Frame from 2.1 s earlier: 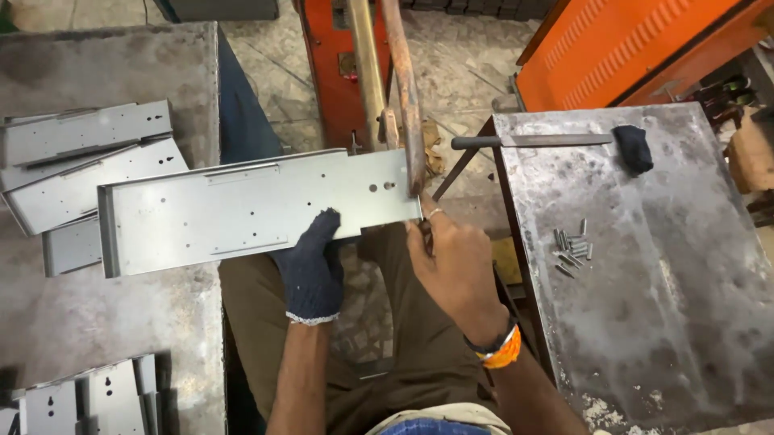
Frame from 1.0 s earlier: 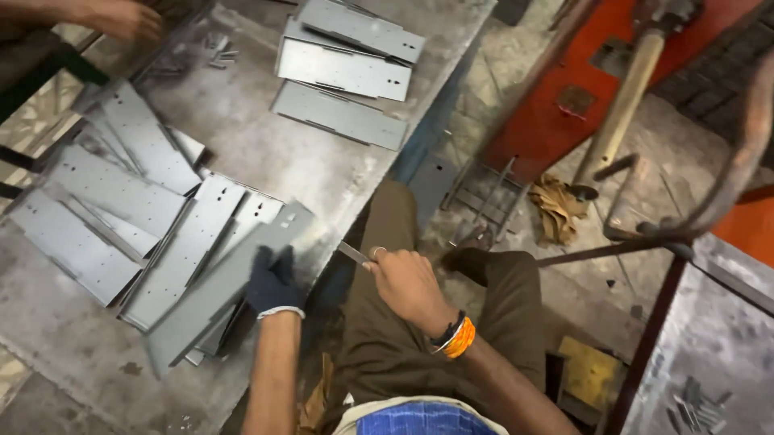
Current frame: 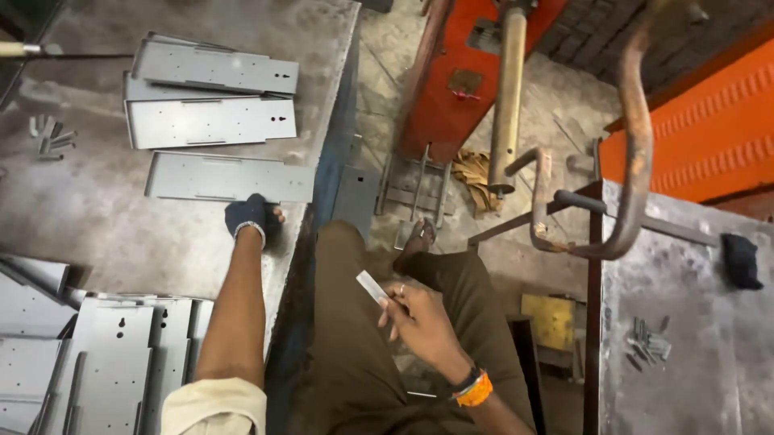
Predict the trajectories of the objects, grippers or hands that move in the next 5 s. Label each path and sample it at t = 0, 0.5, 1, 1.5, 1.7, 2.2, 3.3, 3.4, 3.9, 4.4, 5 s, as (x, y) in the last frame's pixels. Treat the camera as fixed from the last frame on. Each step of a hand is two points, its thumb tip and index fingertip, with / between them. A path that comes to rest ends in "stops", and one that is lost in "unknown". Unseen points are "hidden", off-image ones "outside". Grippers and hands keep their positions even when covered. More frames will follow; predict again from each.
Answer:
grey perforated metal panel: (230, 178) (275, 185) (609, 311) outside outside outside outside outside outside (686, 389) outside
small flat metal strip: (374, 289) (418, 279) (629, 333) (679, 365) (667, 363) (693, 362) (598, 356) (595, 358) (636, 353) (640, 339) (597, 280)
left hand: (260, 196)/(266, 202) (270, 189)/(263, 193) (404, 277)/(404, 262) (542, 333)/(540, 318) (573, 342)/(564, 317) (578, 343)/(569, 327) (552, 342)/(539, 319) (548, 340)/(532, 317) (524, 334)/(505, 312) (467, 329)/(488, 309) (470, 285)/(493, 269)
right hand: (383, 301)/(381, 299) (430, 288)/(421, 288) (619, 339)/(614, 335) (667, 363)/(681, 368) (665, 367)/(677, 362) (677, 360)/(680, 361) (605, 365)/(609, 353) (597, 367)/(604, 354) (621, 341)/(640, 340) (636, 327)/(645, 310) (591, 269)/(594, 268)

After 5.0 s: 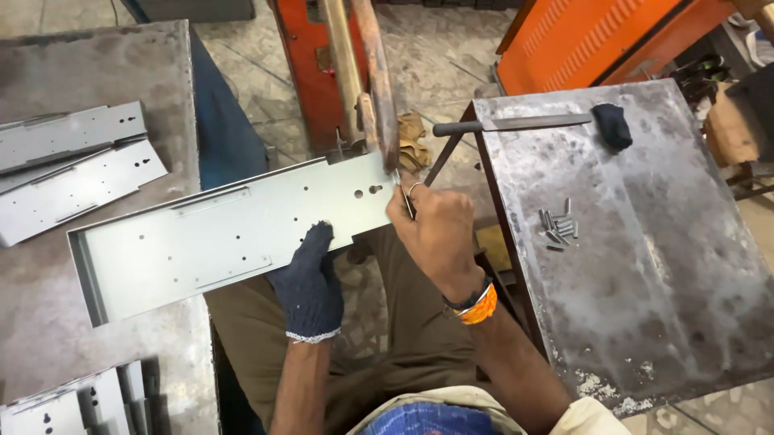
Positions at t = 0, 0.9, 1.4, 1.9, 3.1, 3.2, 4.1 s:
grey perforated metal panel: (239, 236) (232, 225) (218, 205) (222, 191) (127, 319) (101, 393) outside
small flat metal strip: (406, 199) (400, 180) (399, 191) (403, 192) (280, 288) (271, 294) (262, 313)
left hand: (319, 253)/(328, 229) (321, 246)/(331, 221) (310, 218)/(310, 200) (307, 227)/(320, 199) (242, 266)/(223, 262) (200, 306)/(187, 302) (104, 424)/(115, 419)
right hand: (394, 192)/(402, 189) (396, 185)/(402, 176) (393, 198)/(397, 175) (397, 197)/(403, 176) (316, 246)/(338, 249) (290, 297)/(311, 296) (275, 316)/(289, 313)

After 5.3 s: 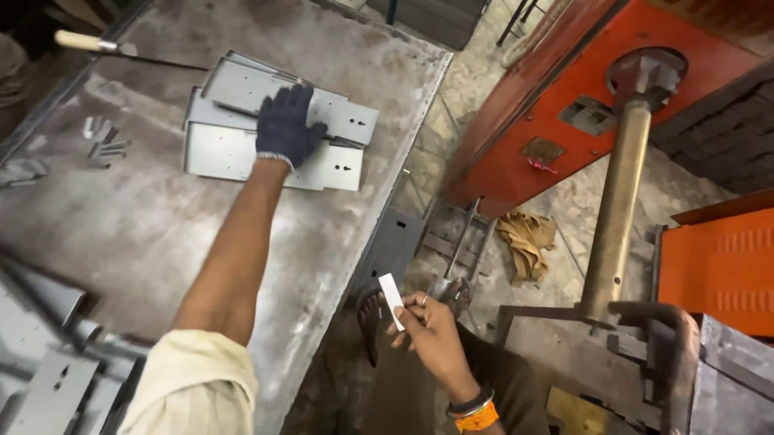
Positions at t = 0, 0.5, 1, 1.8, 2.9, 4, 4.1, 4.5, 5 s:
grey perforated metal panel: (242, 157) (242, 157) (262, 231) (270, 236) (487, 387) outside outside outside outside
grey perforated metal panel: (290, 103) (274, 116) (299, 183) (302, 176) stops
grey perforated metal panel: (284, 75) (229, 78) (264, 144) (291, 151) hidden hidden hidden hidden hidden
grey perforated metal panel: (224, 115) (211, 131) (223, 188) (242, 218) stops
small flat metal strip: (392, 300) (302, 253) (317, 269) (339, 275) outside outside outside outside outside
left hand: (321, 128)/(306, 85) (330, 112)/(308, 107) (353, 172)/(330, 167) (284, 244)/(291, 263) (445, 345)/(447, 333) outside/(580, 434) outside/(572, 432) outside/(571, 427) outside
right hand: (397, 308)/(395, 309) (306, 263)/(303, 264) (319, 271)/(312, 273) (342, 277)/(337, 281) outside outside outside outside outside

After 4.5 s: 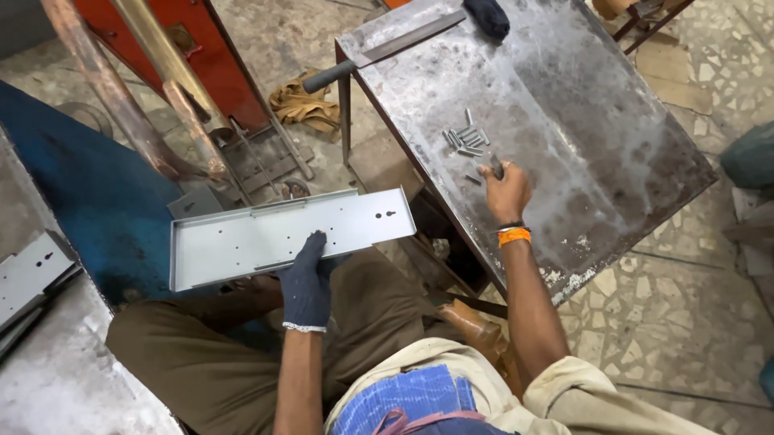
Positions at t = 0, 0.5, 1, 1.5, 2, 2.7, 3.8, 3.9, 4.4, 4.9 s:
grey perforated metal panel: (293, 237) (278, 248) (272, 256) (268, 261) (241, 279) (71, 298) (53, 299) (59, 301) (37, 266) (49, 268)
small flat metal strip: (496, 167) (348, 236) (321, 247) (316, 246) (382, 206) (272, 206) (260, 212) (261, 213) (243, 189) (260, 206)
left hand: (317, 246)/(318, 232) (328, 263)/(332, 237) (320, 266)/(322, 246) (321, 269)/(324, 248) (301, 294)/(300, 266) (210, 279)/(205, 250) (198, 281)/(187, 254) (198, 280)/(190, 252) (183, 245)/(175, 220) (191, 255)/(185, 230)
right hand: (479, 169)/(494, 178) (340, 238)/(350, 225) (327, 245)/(318, 236) (324, 254)/(314, 241) (379, 201)/(389, 179) (259, 200)/(262, 176) (244, 208)/(252, 192) (247, 208)/(249, 188) (231, 197)/(237, 171) (253, 212)/(257, 195)

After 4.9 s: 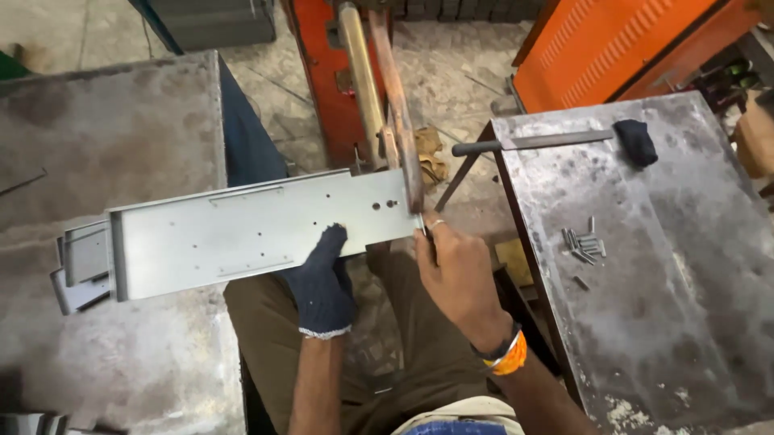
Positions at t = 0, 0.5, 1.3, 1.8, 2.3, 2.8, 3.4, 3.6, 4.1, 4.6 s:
grey perforated metal panel: (260, 233) (223, 273) (164, 432) stops
grey perforated metal panel: (87, 254) (87, 254) (87, 254) (106, 245) (134, 290) (408, 303) (558, 278) (557, 280) (490, 294) (461, 304)
small flat metal strip: (424, 230) (391, 243) (274, 307) (237, 257) (330, 244) (499, 263) (604, 251) (564, 250) (484, 259) (449, 274)
small bent metal clip: (580, 283) (580, 283) (580, 283) (580, 283) (580, 283) (580, 283) (599, 250) (584, 252) (532, 257) (444, 267)
left hand: (334, 252)/(340, 229) (313, 281)/(310, 260) (226, 347)/(223, 347) (166, 243)/(176, 245) (226, 287)/(220, 272) (378, 286)/(369, 266) (453, 274)/(442, 255) (456, 273)/(445, 256) (449, 282)/(439, 265) (434, 280)/(421, 267)
right hand: (418, 234)/(424, 219) (376, 246)/(388, 235) (285, 319)/(304, 315) (248, 272)/(257, 280) (327, 256)/(331, 256) (496, 273)/(493, 270) (589, 252)/(597, 257) (559, 251)/(558, 246) (476, 270)/(476, 251) (453, 285)/(454, 275)

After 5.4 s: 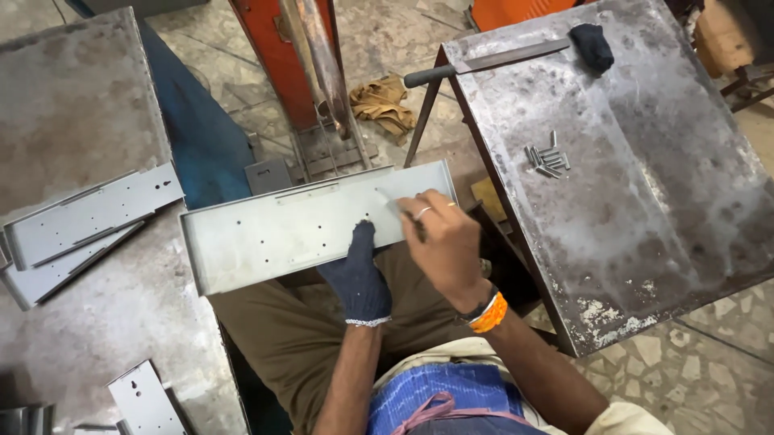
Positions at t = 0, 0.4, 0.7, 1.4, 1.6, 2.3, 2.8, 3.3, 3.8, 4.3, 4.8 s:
grey perforated metal panel: (318, 227) (281, 239) (278, 242) (207, 225) (206, 222) (208, 229) (215, 199) (203, 192) (222, 188) (170, 281) outside
small flat metal strip: (394, 204) (437, 195) (432, 194) (368, 163) (363, 163) (361, 169) (366, 146) (368, 146) (371, 153) (288, 243) (213, 324)
small bent metal clip: (382, 193) (420, 163) (417, 164) (346, 128) hidden hidden hidden hidden hidden hidden hidden
left hand: (366, 237)/(356, 223) (338, 264)/(340, 230) (335, 259)/(336, 231) (297, 236)/(289, 204) (291, 234)/(285, 202) (290, 239)/(287, 209) (287, 218)/(288, 187) (283, 214)/(283, 178) (285, 211)/(287, 181) (254, 271)/(250, 242) (186, 408)/(204, 389)
right hand: (404, 217)/(401, 205) (428, 188)/(438, 175) (424, 186)/(429, 176) (356, 156)/(362, 143) (349, 155)/(353, 143) (349, 162)/(363, 166) (355, 153)/(373, 160) (362, 152)/(366, 140) (359, 154)/(368, 152) (301, 208)/(326, 210) (230, 331)/(252, 321)

